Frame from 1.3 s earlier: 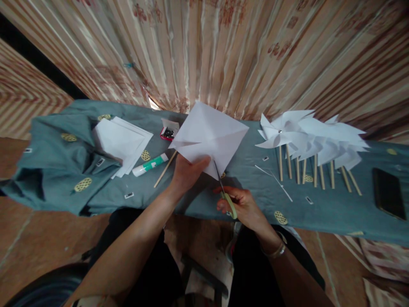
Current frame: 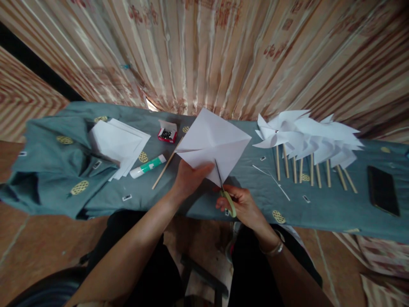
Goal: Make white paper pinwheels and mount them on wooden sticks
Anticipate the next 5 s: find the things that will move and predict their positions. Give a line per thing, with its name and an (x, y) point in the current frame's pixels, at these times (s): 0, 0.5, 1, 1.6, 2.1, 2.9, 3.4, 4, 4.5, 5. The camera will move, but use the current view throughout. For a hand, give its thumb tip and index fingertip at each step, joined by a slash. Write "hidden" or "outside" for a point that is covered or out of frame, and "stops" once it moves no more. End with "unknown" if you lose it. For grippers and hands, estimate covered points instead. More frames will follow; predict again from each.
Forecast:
white paper square with diagonal creases: (213, 146) (214, 148) (214, 147) (216, 149) (217, 150) (216, 150) (212, 149) (219, 165) (239, 157) (217, 152)
green-handled scissors: (224, 190) (224, 190) (225, 190) (225, 189) (225, 189) (224, 188) (222, 196) (276, 174) (278, 172) (253, 170)
left hand: (213, 164)/(209, 156) (215, 166)/(210, 158) (215, 167)/(211, 160) (217, 167)/(212, 162) (217, 169)/(214, 164) (217, 168)/(214, 165) (207, 157)/(205, 157) (212, 171)/(209, 165) (216, 168)/(222, 172) (217, 162)/(213, 155)
right hand: (214, 201)/(213, 193) (215, 199)/(218, 199) (215, 199)/(220, 200) (215, 198)/(220, 199) (216, 198)/(222, 199) (214, 196)/(219, 200) (215, 206)/(213, 203) (263, 181)/(258, 173) (258, 174)/(262, 169) (237, 172)/(238, 170)

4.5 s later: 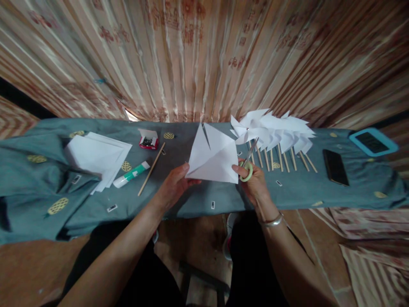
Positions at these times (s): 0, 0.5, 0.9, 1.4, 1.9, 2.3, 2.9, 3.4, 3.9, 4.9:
white paper square with diagonal creases: (213, 154) (195, 152) (175, 141) (183, 145) (183, 145) (181, 145) (179, 144) (185, 148) (184, 148) (189, 151)
green-handled scissors: (247, 163) (227, 163) (207, 191) (207, 190) (206, 190) (206, 190) (206, 190) (206, 189) stops
left hand: (193, 165)/(200, 169) (196, 161)/(193, 155) (175, 152)/(171, 147) (180, 154)/(177, 149) (181, 155)/(177, 150) (186, 159)/(180, 150) (185, 157)/(181, 152) (191, 163)/(186, 157) (191, 162)/(185, 157) (195, 168)/(189, 161)
right hand: (232, 167)/(236, 162) (213, 167)/(216, 166) (203, 197)/(198, 195) (202, 199)/(197, 197) (201, 201)/(196, 197) (202, 201)/(197, 198) (199, 202)/(197, 196) (200, 199)/(199, 198) (199, 199)/(198, 195) (199, 199)/(203, 198)

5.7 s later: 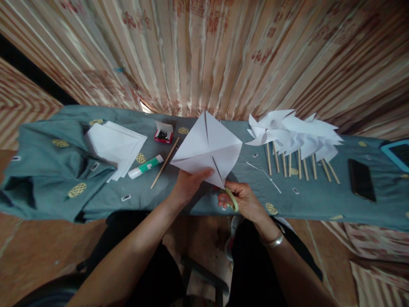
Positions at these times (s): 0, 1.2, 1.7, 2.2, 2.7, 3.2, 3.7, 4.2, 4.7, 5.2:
white paper square with diagonal creases: (208, 151) (208, 153) (182, 142) (218, 183) (231, 157) (210, 155) (193, 139) (198, 142) stops
green-handled scissors: (225, 188) (226, 189) (243, 188) (259, 168) (263, 164) (244, 164) (222, 191) stops
left hand: (214, 170)/(207, 160) (215, 172)/(210, 165) (194, 161)/(186, 149) (216, 199)/(210, 185) (212, 178)/(215, 171) (216, 170)/(210, 160) (200, 157)/(194, 150) (203, 161)/(198, 154) stops
right hand: (215, 200)/(214, 195) (215, 202)/(214, 197) (239, 199)/(232, 194) (246, 182)/(245, 168) (245, 168)/(249, 163) (229, 168)/(231, 164) (217, 204)/(211, 197) (217, 202)/(212, 198) (218, 202)/(213, 198) (215, 205)/(214, 198)

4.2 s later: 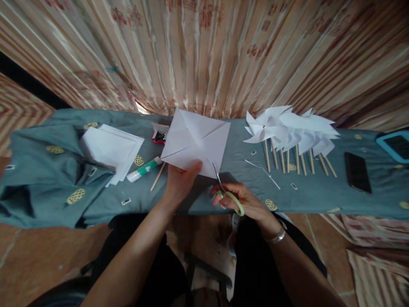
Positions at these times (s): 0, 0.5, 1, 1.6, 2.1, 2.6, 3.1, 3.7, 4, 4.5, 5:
white paper square with diagonal creases: (196, 143) (197, 143) (195, 143) (199, 146) (203, 149) (207, 151) (206, 151) (209, 152) stops
left hand: (201, 162)/(197, 155) (202, 162)/(197, 155) (201, 161)/(195, 153) (203, 164)/(198, 157) (207, 168)/(201, 162) (208, 170)/(204, 163) (209, 170)/(205, 164) (213, 173)/(208, 172) (211, 172)/(206, 169) (211, 172)/(206, 167) (213, 173)/(208, 173)
right hand: (217, 202)/(212, 198) (218, 202)/(213, 198) (216, 205)/(214, 198) (217, 204)/(215, 198) (217, 203)/(215, 197) (217, 202)/(216, 198) (217, 204)/(216, 198) (219, 201)/(222, 204) (219, 200)/(223, 203) stops

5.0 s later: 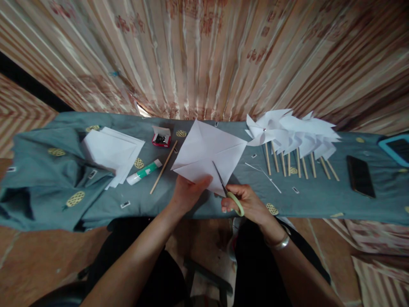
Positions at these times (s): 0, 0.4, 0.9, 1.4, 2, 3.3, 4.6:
white paper square with diagonal creases: (210, 155) (207, 155) (206, 154) (201, 157) (212, 178) stops
green-handled scissors: (226, 191) (226, 190) (225, 193) (248, 186) (253, 179) stops
green and white glue stick: (143, 172) (143, 172) (143, 172) (143, 172) (143, 172) (143, 172) (227, 187)
white glue cap: (158, 163) (158, 163) (158, 163) (158, 163) (158, 163) (158, 163) (209, 196)
left hand: (213, 176)/(208, 177) (212, 176)/(207, 173) (209, 174)/(203, 167) (206, 175)/(201, 167) (198, 176)/(193, 155) (216, 188)/(219, 186) (215, 204)/(216, 191)
right hand: (217, 206)/(225, 207) (218, 202)/(224, 204) (218, 206)/(220, 204) (242, 193)/(247, 182) (256, 182)/(258, 177) (226, 180)/(221, 171) (225, 189)/(220, 185)

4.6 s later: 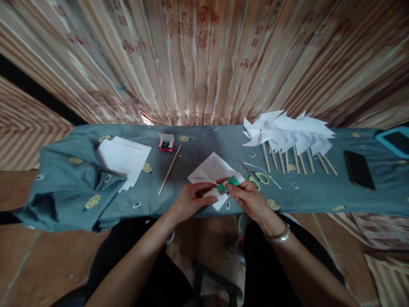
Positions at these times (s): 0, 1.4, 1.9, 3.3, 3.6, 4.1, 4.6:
green and white glue stick: (228, 183) (229, 170) (224, 171) (224, 175) stops
white glue cap: (213, 193) (184, 168) stops
right hand: (226, 184)/(222, 182) (221, 176)/(223, 170) (218, 177)/(220, 172) (218, 182)/(220, 176) stops

